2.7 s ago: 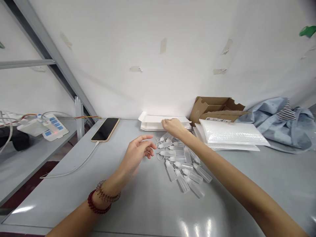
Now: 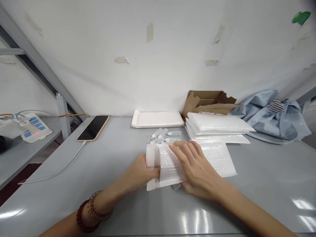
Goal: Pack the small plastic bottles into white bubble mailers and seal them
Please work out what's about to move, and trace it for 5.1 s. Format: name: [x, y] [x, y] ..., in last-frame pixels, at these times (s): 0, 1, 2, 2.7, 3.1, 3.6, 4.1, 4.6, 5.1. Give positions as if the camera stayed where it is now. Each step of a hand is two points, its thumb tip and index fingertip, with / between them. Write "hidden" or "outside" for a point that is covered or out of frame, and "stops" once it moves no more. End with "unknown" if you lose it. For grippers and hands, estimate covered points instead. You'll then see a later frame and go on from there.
white bubble mailer: [190, 163] [203, 156] [197, 156] [196, 152] [193, 153] [192, 162] [199, 148] [197, 151] [195, 154]
small clear plastic bottle: hidden [162, 171] [156, 149] [137, 183] [140, 169] [163, 162] hidden hidden hidden
small clear plastic bottles: [180, 182] [180, 182] [180, 182] [180, 182] [180, 182] [180, 182] [180, 182] [173, 176] [151, 148]
left hand: [167, 173]/[167, 170] [157, 175]/[163, 169] [158, 150]/[162, 142] [150, 175]/[153, 165] [145, 176]/[148, 174] [161, 162]/[174, 163] [161, 184]/[177, 186] [164, 185]/[171, 186] [152, 146]/[158, 143]
right hand: [184, 171]/[170, 146] [205, 162]/[191, 150] [195, 159]/[185, 150] [195, 157]/[187, 144] [194, 162]/[186, 142] [189, 167]/[179, 148] [199, 156]/[193, 137] [200, 159]/[190, 141] [197, 161]/[187, 144]

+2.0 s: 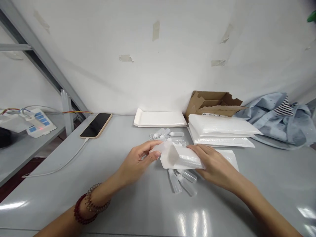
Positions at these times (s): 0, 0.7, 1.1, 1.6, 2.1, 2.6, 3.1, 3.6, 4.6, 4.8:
white bubble mailer: [199, 158] [198, 154] [195, 155] [194, 164] [202, 150] [200, 152] [197, 156] [192, 172] [193, 167] [192, 169]
small clear plastic bottle: [157, 149] [138, 183] [141, 169] [165, 162] hidden hidden hidden hidden hidden hidden
small clear plastic bottles: [181, 184] [181, 184] [181, 184] [181, 184] [181, 184] [174, 177] [153, 148] [163, 171] hidden hidden
left hand: [159, 151]/[164, 143] [150, 175]/[154, 165] [145, 176]/[149, 173] [162, 162]/[176, 164] [162, 184]/[177, 187] [164, 185]/[171, 187] [154, 146]/[160, 143] [165, 171]/[176, 157] [158, 157]/[156, 161] [158, 159]/[151, 167]
right hand: [197, 161]/[187, 151] [196, 159]/[189, 145] [196, 164]/[188, 143] [191, 168]/[181, 149] [201, 157]/[196, 139] [202, 161]/[193, 142] [198, 163]/[189, 145] [193, 177]/[178, 156] [192, 172]/[180, 151] [186, 174]/[172, 156]

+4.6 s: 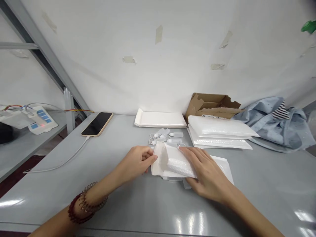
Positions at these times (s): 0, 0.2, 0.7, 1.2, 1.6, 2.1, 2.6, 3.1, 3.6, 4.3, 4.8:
white bubble mailer: [192, 166] [191, 168] [194, 169] [198, 170] [225, 178] [213, 190] [242, 172] [235, 163] [231, 163] stops
white bubble mailer: [160, 118] [160, 118] [160, 118] [160, 118] [160, 118] [160, 118] [160, 118] [160, 118] [160, 118] [161, 117] [161, 111]
left hand: [158, 156]/[156, 160] [158, 158]/[151, 166] [165, 164]/[169, 168] [170, 173]/[174, 166] [171, 171]/[174, 174] [183, 188]/[174, 209] [192, 205]/[197, 191] [186, 196]/[190, 180] [170, 166]/[174, 158] [149, 144]/[154, 140] [126, 120]/[137, 122]
right hand: [191, 172]/[179, 151] [185, 173]/[171, 156] [178, 174]/[169, 163] [187, 181]/[174, 171] [199, 168]/[186, 169] [186, 199]/[172, 178] [218, 175]/[203, 166] [207, 166]/[198, 159] [172, 130]/[167, 125] [160, 120]/[159, 116] [163, 116]/[155, 108]

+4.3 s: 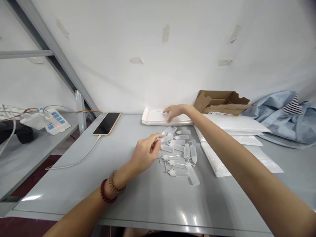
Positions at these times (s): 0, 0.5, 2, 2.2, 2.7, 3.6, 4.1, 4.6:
white bubble mailer: [167, 116] [170, 109] [217, 159] [215, 162] [212, 167] [217, 154] [217, 159] [209, 170]
small clear plastic bottle: [179, 172] [179, 172] [186, 179] [176, 156] hidden hidden hidden hidden
small clear plastic bottle: [178, 164] [178, 164] hidden hidden hidden [176, 164] [170, 155] hidden
left hand: [159, 141]/[163, 137] [136, 119]/[146, 121] [174, 181]/[176, 179] [170, 162]/[169, 161] [165, 162]/[164, 165] [174, 173]/[168, 169] [161, 159]/[156, 165] [176, 168]/[174, 179]
right hand: [166, 118]/[165, 115] [172, 115]/[163, 107] [205, 165]/[189, 144] [204, 173]/[186, 146] [197, 176]/[181, 149] [207, 161]/[197, 138] [206, 165]/[192, 143] [197, 181]/[178, 155]

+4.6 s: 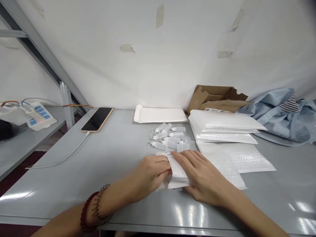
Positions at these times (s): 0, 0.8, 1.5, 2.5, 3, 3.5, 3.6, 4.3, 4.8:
white bubble mailer: [202, 170] [213, 158] [199, 173] [221, 172] [224, 180] [226, 188] [199, 172] [205, 164] [215, 167]
small clear plastic bottle: [179, 177] [179, 177] hidden [170, 175] [166, 157] [166, 162] [165, 162] [167, 171] [168, 179]
left hand: [168, 167]/[165, 179] [157, 161]/[155, 163] [167, 174]/[167, 186] [163, 178]/[171, 177] [160, 162]/[164, 157] [160, 162]/[164, 160] [162, 165]/[163, 164] [178, 165]/[170, 174] [168, 167]/[181, 160]
right hand: [189, 180]/[171, 153] [201, 164]/[189, 140] [189, 185]/[168, 157] [219, 172]/[209, 142] unknown

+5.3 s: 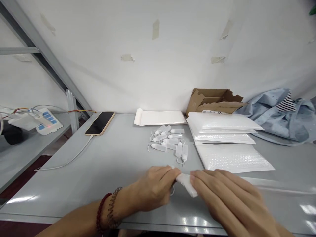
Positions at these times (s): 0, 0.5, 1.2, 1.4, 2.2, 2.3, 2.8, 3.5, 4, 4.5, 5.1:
white bubble mailer: [237, 188] [233, 153] [245, 157] [241, 154] [231, 151] stops
white bubble mailer: [160, 117] [160, 117] [160, 117] [160, 117] [158, 117] [157, 116] [157, 114] [157, 109] [179, 147] [202, 173] [225, 151]
small clear plastic bottle: [166, 178] [166, 178] [166, 178] [166, 178] [166, 178] [166, 178] [166, 178] [166, 178] [166, 178] [169, 172] [171, 166]
left hand: [171, 178]/[180, 182] [208, 159]/[210, 166] [208, 168]/[211, 176] [183, 154]/[187, 156] [141, 133]/[143, 134] [140, 133]/[143, 134] [141, 133]/[144, 133] [131, 119]/[135, 116] [154, 150]/[159, 136] [171, 174]/[171, 177] [164, 178]/[170, 176]

